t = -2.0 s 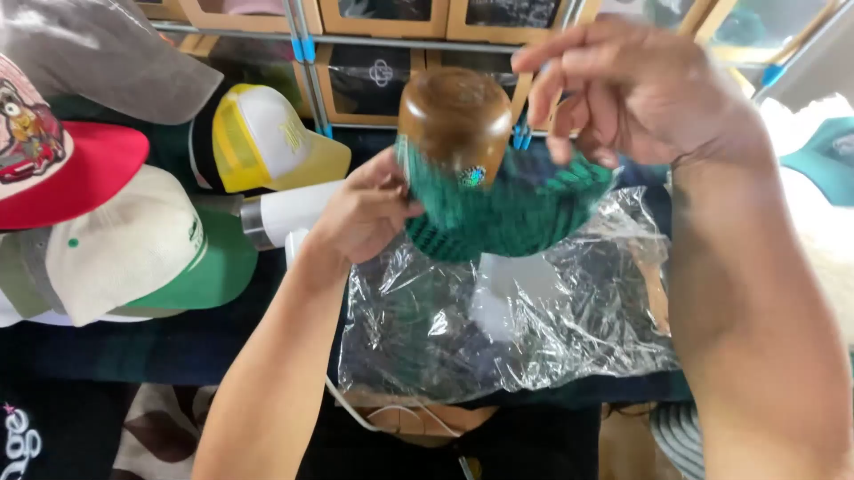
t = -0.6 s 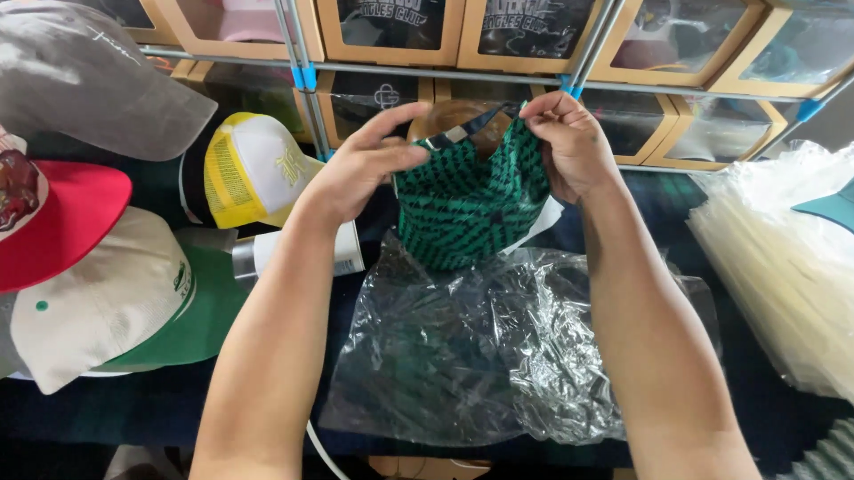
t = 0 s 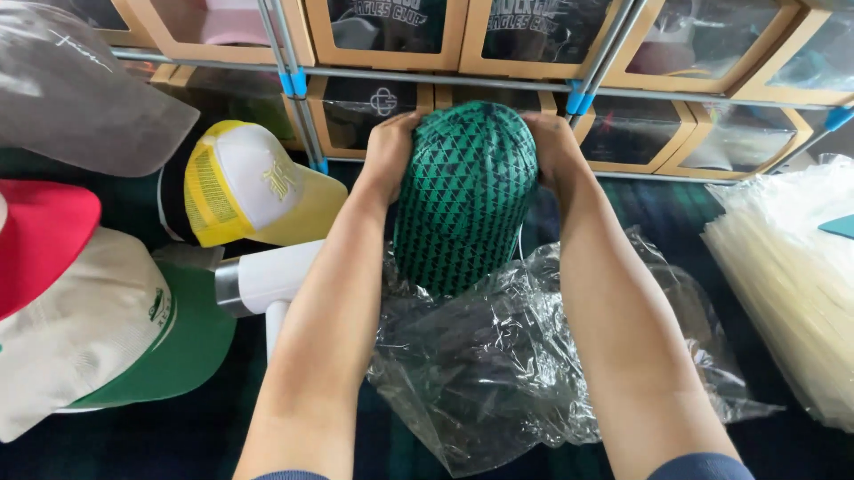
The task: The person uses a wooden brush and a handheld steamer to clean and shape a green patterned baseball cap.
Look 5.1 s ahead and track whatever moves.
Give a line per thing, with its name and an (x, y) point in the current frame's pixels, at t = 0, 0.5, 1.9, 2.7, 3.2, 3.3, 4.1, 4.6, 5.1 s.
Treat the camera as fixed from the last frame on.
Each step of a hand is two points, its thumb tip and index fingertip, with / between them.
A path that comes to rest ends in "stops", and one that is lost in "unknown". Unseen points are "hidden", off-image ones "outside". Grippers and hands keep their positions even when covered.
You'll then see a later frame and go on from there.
green patterned baseball cap: (467, 189) (466, 200) (473, 190) (472, 192) (473, 194) (471, 192) (471, 208) (468, 216) (468, 216)
clear plastic bag: (500, 360) (500, 360) (500, 360) (500, 360) (500, 360) (500, 360) (500, 360) (500, 360) (508, 430)
left hand: (413, 118)/(424, 112) (434, 116)/(448, 107) (403, 111)/(410, 101) (432, 110)/(436, 131) (419, 223)/(398, 203) (415, 224)/(400, 207) (422, 131)/(426, 131) (427, 269)/(425, 247) (443, 470)/(406, 396)
right hand: (528, 133)/(513, 118) (524, 146)/(506, 121) (543, 117)/(513, 119) (535, 135)/(511, 141) (529, 228)/(539, 211) (524, 227)/(539, 205) (534, 144)/(488, 164) (581, 252)/(579, 215) (530, 446)/(553, 389)

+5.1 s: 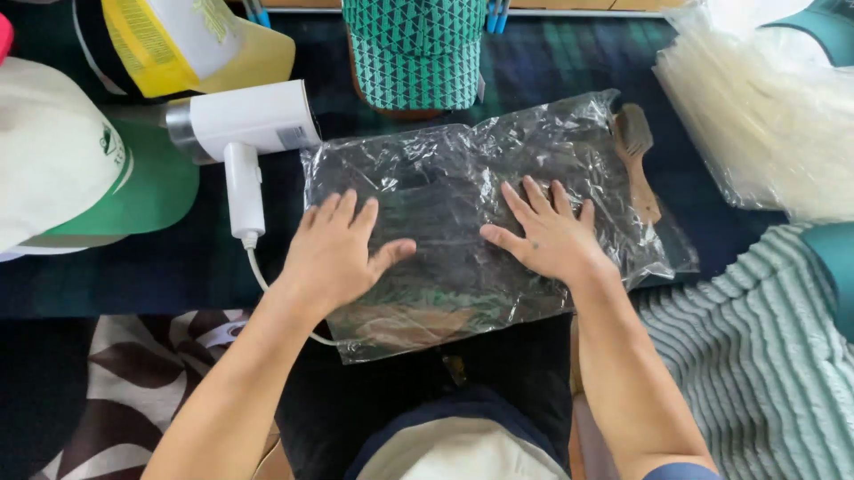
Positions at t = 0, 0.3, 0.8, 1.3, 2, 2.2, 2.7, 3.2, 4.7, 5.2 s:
clear plastic bag: (467, 224) (469, 222) (462, 226) (467, 207) (466, 239) (462, 242) (471, 249) stops
left hand: (408, 246)/(370, 201) (432, 174)/(403, 139) (434, 219)/(397, 166) (425, 279)/(383, 215) (574, 105)/(568, 72) (571, 108)/(577, 92) (588, 98)/(592, 93) (662, 157)/(652, 136) (586, 101)/(584, 65) (583, 87)/(587, 83)
right hand: (485, 227)/(506, 189) (453, 170)/(478, 126) (472, 199)/(487, 142) (484, 278)/(501, 221) (685, 257)/(697, 258) (671, 261)/(687, 255) (693, 277)/(711, 272) (662, 262)/(706, 256) (689, 256)/(707, 252) (708, 271)/(707, 269)

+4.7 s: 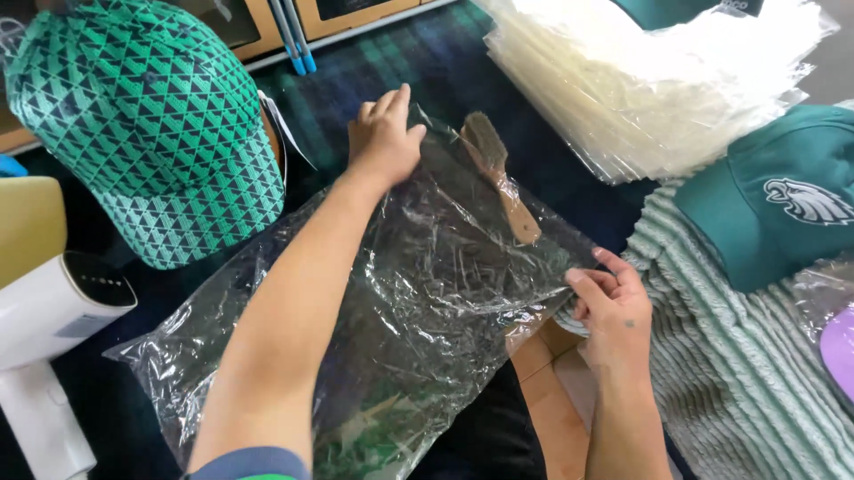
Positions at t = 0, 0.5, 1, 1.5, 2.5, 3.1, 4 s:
clear plastic bag: (380, 307) (379, 308) (372, 321) (367, 325) (319, 384) (396, 403) (415, 293)
left hand: (421, 126)/(404, 86) (410, 115)/(412, 111) (415, 133)/(413, 131) (436, 149)/(437, 153) (287, 390)/(261, 337) (206, 454)/(270, 398) (261, 324)/(278, 355)
right hand: (574, 274)/(593, 252) (598, 279)/(596, 280) (595, 302)/(580, 303) (559, 283)/(571, 303) (362, 411)/(328, 365) (517, 427)/(496, 407) (551, 306)/(543, 347)

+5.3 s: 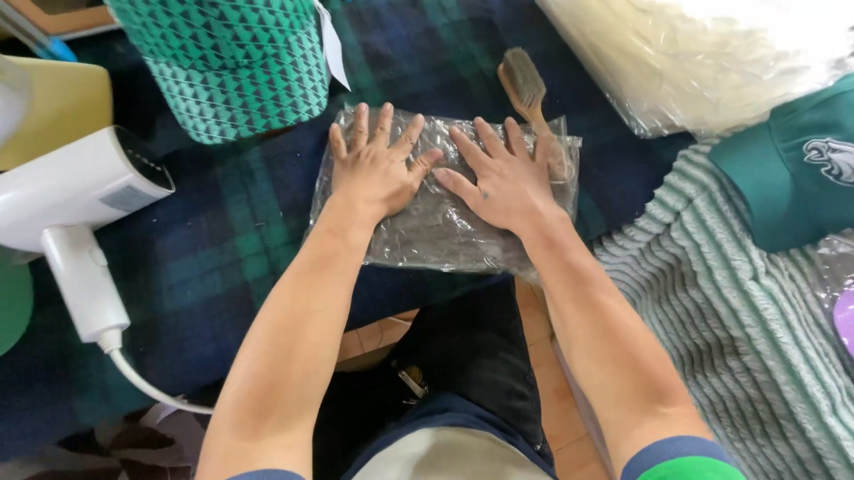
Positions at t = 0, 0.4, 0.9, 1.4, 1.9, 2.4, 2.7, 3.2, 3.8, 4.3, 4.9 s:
clear plastic bag: (447, 200) (447, 195) (474, 206) (502, 176) outside outside outside outside outside (697, 17) (700, 16)
left hand: (442, 150)/(419, 120) (447, 148)/(424, 118) (482, 167)/(455, 126) (391, 279)/(389, 269) outside outside outside outside outside outside outside
right hand: (439, 174)/(454, 134) (443, 173)/(458, 136) (568, 180)/(605, 146) (646, 205)/(691, 178) outside outside outside outside outside outside outside

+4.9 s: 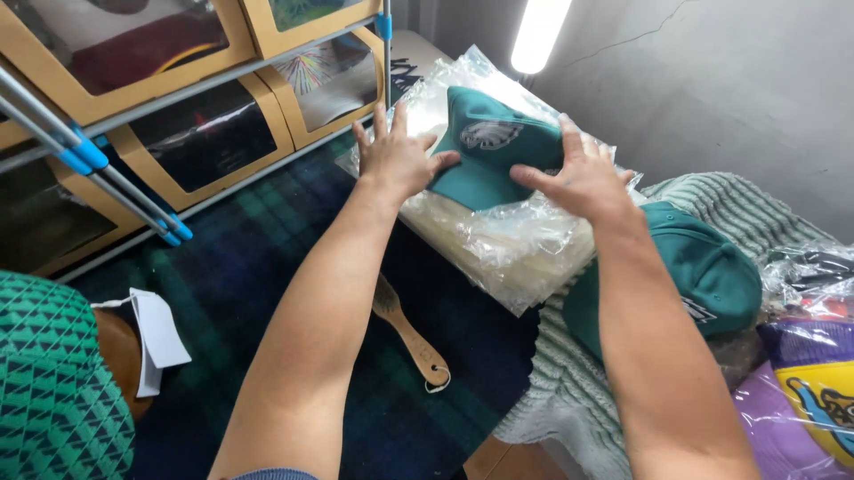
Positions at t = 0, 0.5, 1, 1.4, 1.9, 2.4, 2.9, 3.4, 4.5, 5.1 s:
green patterned baseball cap: (56, 380) (56, 380) (56, 380) (59, 335) (70, 427) outside outside outside outside outside
clear plastic bag: (500, 220) (500, 237) hidden hidden hidden hidden hidden hidden hidden hidden
wooden brush: (404, 328) (404, 328) (404, 328) (404, 328) (404, 328) (404, 328) (404, 328) (404, 328) (411, 308) outside
teal cap with eagle logo: (494, 147) (494, 158) (495, 114) stops
wooden hat stand: (117, 357) (117, 357) hidden hidden hidden hidden outside outside hidden hidden
left hand: (460, 150)/(439, 138) (463, 157)/(432, 159) (222, 272)/(217, 257) outside outside outside outside outside outside outside
right hand: (511, 168)/(564, 118) (502, 240)/(564, 153) (495, 222)/(493, 200) (42, 367)/(102, 282) outside/(49, 371) outside outside outside (420, 338)/(434, 309) outside

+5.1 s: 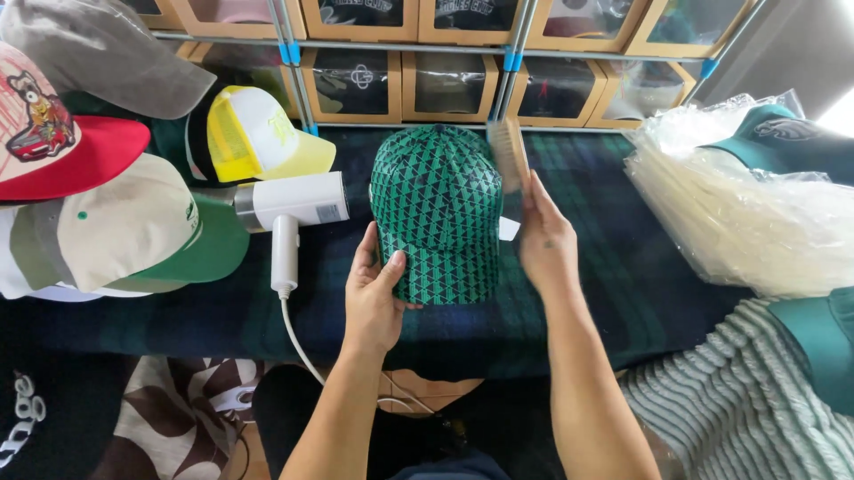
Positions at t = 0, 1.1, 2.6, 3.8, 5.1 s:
wooden brush: (515, 167) (485, 124) (521, 206) hidden (421, 130)
left hand: (399, 256)/(378, 224) (434, 161)/(419, 135) (421, 165)/(398, 137) (421, 164)/(401, 135) (408, 157)/(405, 124)
right hand: (526, 212)/(528, 179) (503, 134)/(494, 142) (526, 238)/(527, 215) (519, 189)/(510, 194) (423, 201)/(441, 154)

